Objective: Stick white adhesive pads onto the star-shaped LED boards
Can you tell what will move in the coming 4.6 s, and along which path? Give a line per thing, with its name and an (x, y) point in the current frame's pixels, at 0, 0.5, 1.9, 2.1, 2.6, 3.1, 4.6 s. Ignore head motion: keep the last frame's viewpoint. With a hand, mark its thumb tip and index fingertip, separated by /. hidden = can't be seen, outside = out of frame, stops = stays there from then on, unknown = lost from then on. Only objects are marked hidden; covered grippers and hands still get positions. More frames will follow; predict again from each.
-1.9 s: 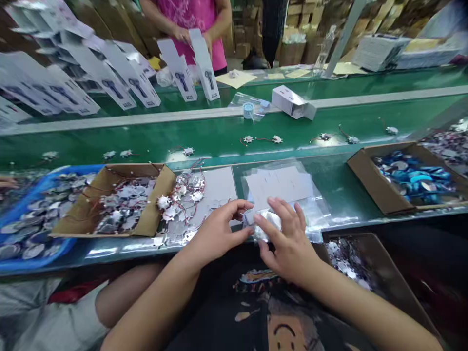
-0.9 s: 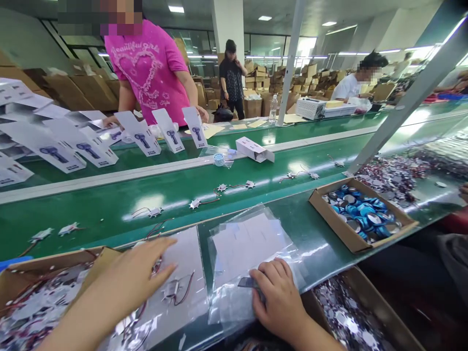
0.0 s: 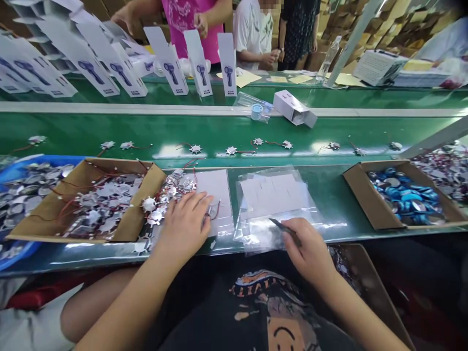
star-shaped LED board with wires: (213, 209) (213, 209) (213, 209) (213, 209) (213, 209) hidden (220, 217)
blade with green handle: (285, 228) (266, 233) (266, 232) (276, 226) (279, 222) stops
left hand: (208, 216)/(215, 201) (248, 239)/(248, 225) (248, 239)/(248, 227) (248, 239)/(248, 229) (249, 230)/(247, 229) (239, 235)/(238, 239) (225, 222)/(222, 204)
right hand: (286, 235)/(279, 226) (268, 235)/(260, 226) (267, 235)/(259, 226) (277, 229)/(273, 219) (260, 246)/(257, 233) (261, 245)/(257, 235) (275, 265)/(259, 239)

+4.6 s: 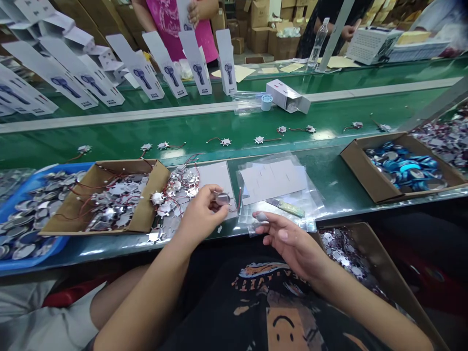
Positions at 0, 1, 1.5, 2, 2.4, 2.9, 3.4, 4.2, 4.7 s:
star-shaped LED board with wires: (222, 199) (250, 214) (249, 210) (228, 163) (212, 140) (224, 136) stops
left hand: (228, 206)/(224, 191) (251, 228)/(248, 199) (250, 225)/(246, 197) (229, 178)/(228, 160) (213, 150)/(207, 137) unknown
right hand: (275, 235)/(260, 216) (269, 232)/(258, 209) (258, 242)/(248, 210) (281, 213)/(277, 197) (287, 212)/(283, 200) (286, 208)/(285, 195) (287, 209)/(284, 197) (290, 207)/(286, 201) (288, 212)/(283, 200)

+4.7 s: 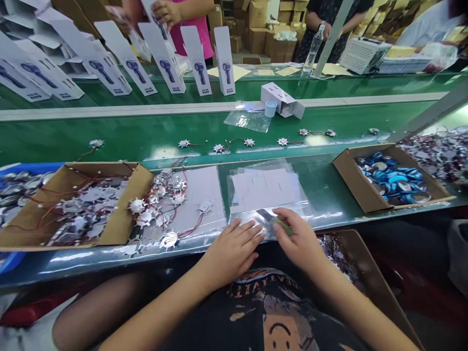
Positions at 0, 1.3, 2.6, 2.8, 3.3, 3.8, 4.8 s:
blade with green handle: (276, 222) (260, 220) (260, 220) (264, 222) (259, 219) (267, 220) (275, 215)
left hand: (253, 250)/(263, 236) (247, 232)/(246, 214) (247, 233)/(246, 214) (247, 233)/(246, 214) (247, 233)/(246, 214) (247, 233)/(248, 214) (248, 215)/(247, 217)
right hand: (279, 223)/(274, 211) (266, 225)/(258, 216) (264, 224)/(257, 214) (264, 223)/(258, 214) (264, 224)/(256, 214) (268, 222)/(260, 212) (274, 219)/(269, 209)

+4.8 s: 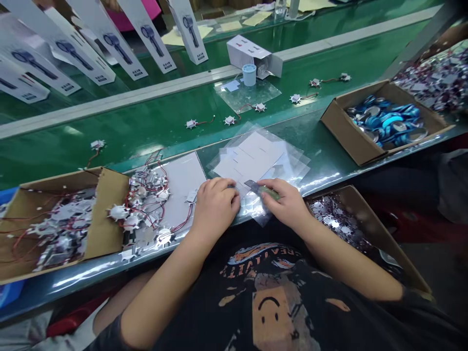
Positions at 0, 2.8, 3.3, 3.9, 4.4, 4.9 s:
star-shaped LED board with wires: (192, 196) (192, 196) (192, 196) (193, 200) (209, 222) (214, 226)
blade with green handle: (264, 189) (299, 175) stops
small white adhesive pad: hidden hidden (230, 232) (230, 223) (223, 218) (222, 221)
left hand: (238, 195)/(238, 197) (220, 216)/(221, 216) (222, 226)/(225, 222) (197, 204)/(192, 196) (212, 230)/(210, 212) (218, 231)/(218, 213)

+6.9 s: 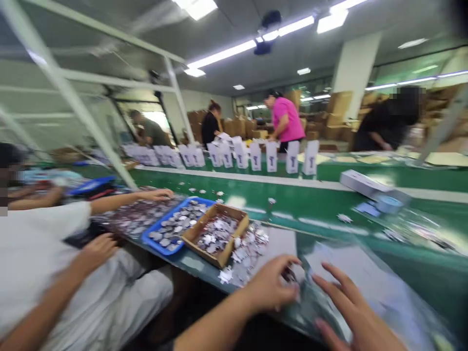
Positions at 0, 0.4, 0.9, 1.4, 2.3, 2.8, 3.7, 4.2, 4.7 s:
star-shaped LED board with wires: (295, 274) (294, 225) (365, 227) stops
blade with green handle: hidden hidden (457, 342) outside (356, 320) (420, 290) (425, 297) stops
clear sheets of white adhesive pads: (358, 288) (358, 288) (358, 288) (356, 288) (358, 300) (346, 301) (351, 309) stops
left hand: (297, 294)/(303, 266) (288, 232)/(290, 220) (301, 225)/(299, 207) outside (311, 348)/(322, 346) outside (381, 295)/(377, 281) (381, 295)/(377, 283) (380, 290)/(377, 283)
right hand: (321, 319)/(309, 284) (404, 338)/(398, 313) outside/(447, 335) outside (357, 325)/(346, 308) (406, 282)/(400, 277) (414, 300)/(401, 292) stops

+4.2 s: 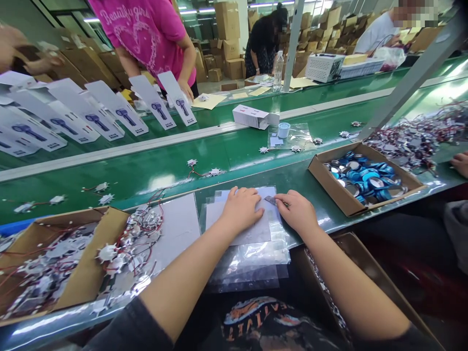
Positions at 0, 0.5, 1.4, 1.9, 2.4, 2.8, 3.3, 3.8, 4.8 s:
blade with green handle: (275, 202) (275, 201) (275, 201) (275, 201) (296, 197) (296, 197) (296, 197) (296, 197) hidden
left hand: (263, 210)/(261, 202) (261, 207)/(261, 202) (260, 207)/(261, 201) (259, 203)/(261, 199) (256, 204)/(263, 200) (254, 204)/(262, 199) (254, 208)/(258, 202) (254, 209)/(259, 202) (251, 212)/(257, 195)
right hand: (278, 200)/(273, 199) (278, 200)/(274, 199) (278, 200)/(274, 199) (277, 200)/(272, 199) (285, 194)/(287, 183) (266, 207)/(263, 201) (264, 199)/(264, 201) (265, 198)/(263, 201) (269, 191)/(264, 192)

